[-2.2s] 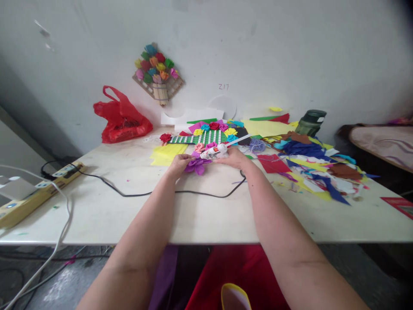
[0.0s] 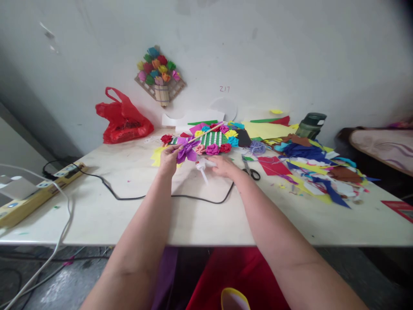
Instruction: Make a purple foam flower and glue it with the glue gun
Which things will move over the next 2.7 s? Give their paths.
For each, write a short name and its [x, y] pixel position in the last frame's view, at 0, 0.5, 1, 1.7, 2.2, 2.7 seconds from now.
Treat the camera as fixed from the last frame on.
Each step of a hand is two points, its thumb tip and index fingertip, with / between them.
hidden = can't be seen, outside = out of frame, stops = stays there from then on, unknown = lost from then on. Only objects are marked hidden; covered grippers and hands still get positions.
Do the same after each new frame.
purple foam flower on a stick: [187, 150] [193, 156] [198, 160] stops
white hot glue gun: [204, 165] [201, 174] stops
left hand: [184, 147]/[183, 146] [194, 153]/[192, 152] [198, 157]/[197, 156] [200, 159]/[199, 156] stops
right hand: [211, 168]/[204, 158] [209, 160]/[208, 160] [209, 155]/[209, 154] [207, 158]/[203, 156] stops

